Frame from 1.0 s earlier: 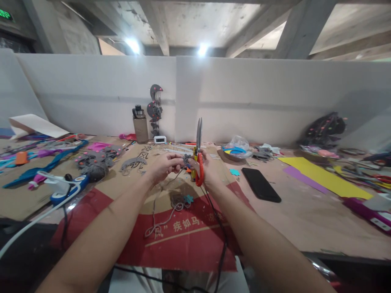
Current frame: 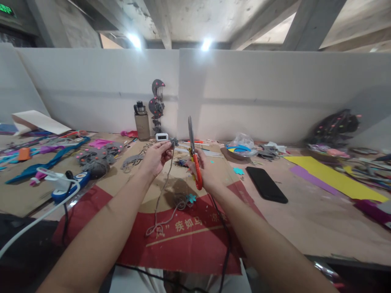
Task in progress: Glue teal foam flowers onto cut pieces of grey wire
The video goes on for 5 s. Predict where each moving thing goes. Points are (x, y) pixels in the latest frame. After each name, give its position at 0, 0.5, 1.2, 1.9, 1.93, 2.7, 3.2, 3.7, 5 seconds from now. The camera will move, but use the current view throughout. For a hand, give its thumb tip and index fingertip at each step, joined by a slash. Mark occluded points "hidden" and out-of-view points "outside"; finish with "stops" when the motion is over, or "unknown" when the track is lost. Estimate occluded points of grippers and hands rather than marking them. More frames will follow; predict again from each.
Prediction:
scissors with red and yellow handles: (195, 156) (185, 166) (185, 166) (185, 165) (185, 165) (187, 165) stops
small flower wrapped in grey yarn: (174, 142) (159, 134) (161, 136) (165, 136) (164, 136) (165, 136) (164, 136) (165, 137) (167, 141)
left hand: (173, 144)/(170, 143) (156, 136)/(156, 137) (159, 137)/(159, 136) (164, 138)/(164, 137) (164, 137)/(164, 137) (163, 137)/(163, 137) (163, 137)/(164, 137) (165, 139)/(166, 139) (167, 139)/(168, 143)
right hand: (186, 160)/(189, 151) (180, 171)/(178, 168) (180, 173)/(180, 173) (182, 170)/(177, 168) (182, 170)/(176, 168) (184, 169)/(176, 169) (185, 169)/(176, 169) (185, 169)/(178, 169) (187, 170)/(182, 172)

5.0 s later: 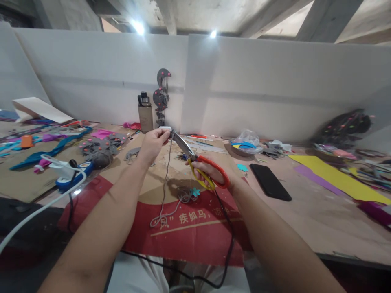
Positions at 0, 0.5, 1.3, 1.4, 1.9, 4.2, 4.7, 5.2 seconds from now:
scissors with red and yellow handles: (195, 159) (194, 159) (195, 159) (194, 159) (198, 158) (182, 190) stops
blue hot glue gun: (185, 158) (185, 158) (185, 158) (185, 158) (185, 158) (200, 140) stops
small flower wrapped in grey yarn: (173, 133) (172, 134) (172, 134) (171, 134) (165, 132) (175, 137) stops
left hand: (173, 131)/(173, 135) (172, 132)/(173, 136) (171, 132)/(170, 138) (171, 132)/(171, 138) (162, 131)/(162, 132) (174, 136)/(170, 139) stops
right hand: (192, 163)/(187, 165) (193, 163)/(185, 166) (192, 163)/(185, 166) (191, 163)/(184, 167) (196, 162)/(191, 155) (198, 152)/(194, 146) (197, 154)/(192, 145) (197, 152)/(196, 147)

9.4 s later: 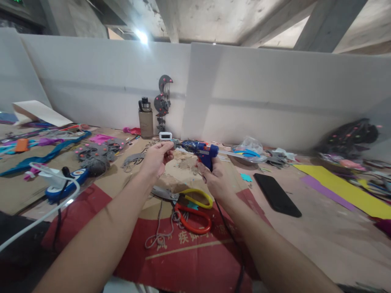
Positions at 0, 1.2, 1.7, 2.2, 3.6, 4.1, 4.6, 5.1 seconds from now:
small flower wrapped in grey yarn: (175, 145) (176, 144) (176, 144) (175, 143) (197, 161) (197, 159) (193, 158) (192, 158)
left hand: (176, 143)/(172, 147) (176, 143)/(172, 147) (176, 143)/(172, 146) (173, 142)/(170, 145) (190, 150)/(189, 152) (190, 149)/(189, 158) (194, 157)/(189, 157) (193, 157)/(188, 158)

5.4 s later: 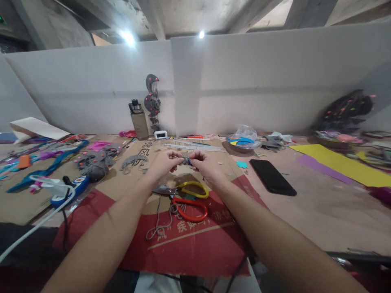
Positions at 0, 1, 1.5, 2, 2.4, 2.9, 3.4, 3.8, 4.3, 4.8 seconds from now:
small flower wrapped in grey yarn: (186, 160) (179, 171) (176, 176) stops
small flower wrapped in grey yarn: (145, 171) (145, 171) (145, 171) (147, 170) (151, 167) (151, 166) (151, 166) (150, 167) (150, 167) (147, 153)
left hand: (185, 160)/(182, 158) (181, 172)/(180, 173) (143, 165)/(142, 164) (144, 175)/(147, 169) (146, 171)/(150, 166) (146, 169)/(152, 163) (146, 168)/(152, 164) (146, 171)/(149, 165) (147, 172)/(151, 166) (147, 153)/(148, 156)
right hand: (191, 161)/(191, 158) (186, 163)/(187, 166) (186, 164)/(187, 166) (185, 166)/(185, 168) (185, 166)/(185, 168) (184, 167)/(183, 169) stops

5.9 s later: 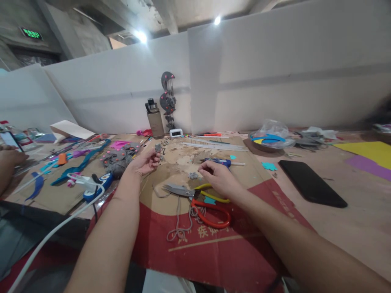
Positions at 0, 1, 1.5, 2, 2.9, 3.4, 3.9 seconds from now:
scissors with red and yellow handles: (197, 197) (197, 197) (196, 198) (201, 173) (185, 155) stops
left hand: (156, 148)/(159, 151) (167, 153)/(164, 147) (165, 149)/(163, 143) (159, 144)/(159, 150) (166, 147)/(165, 150) (168, 149)/(168, 150) (168, 149)/(169, 150)
right hand: (201, 171)/(199, 173) (219, 160)/(219, 165) (209, 208)/(201, 194) (206, 187)/(196, 166) (182, 161)/(184, 152) stops

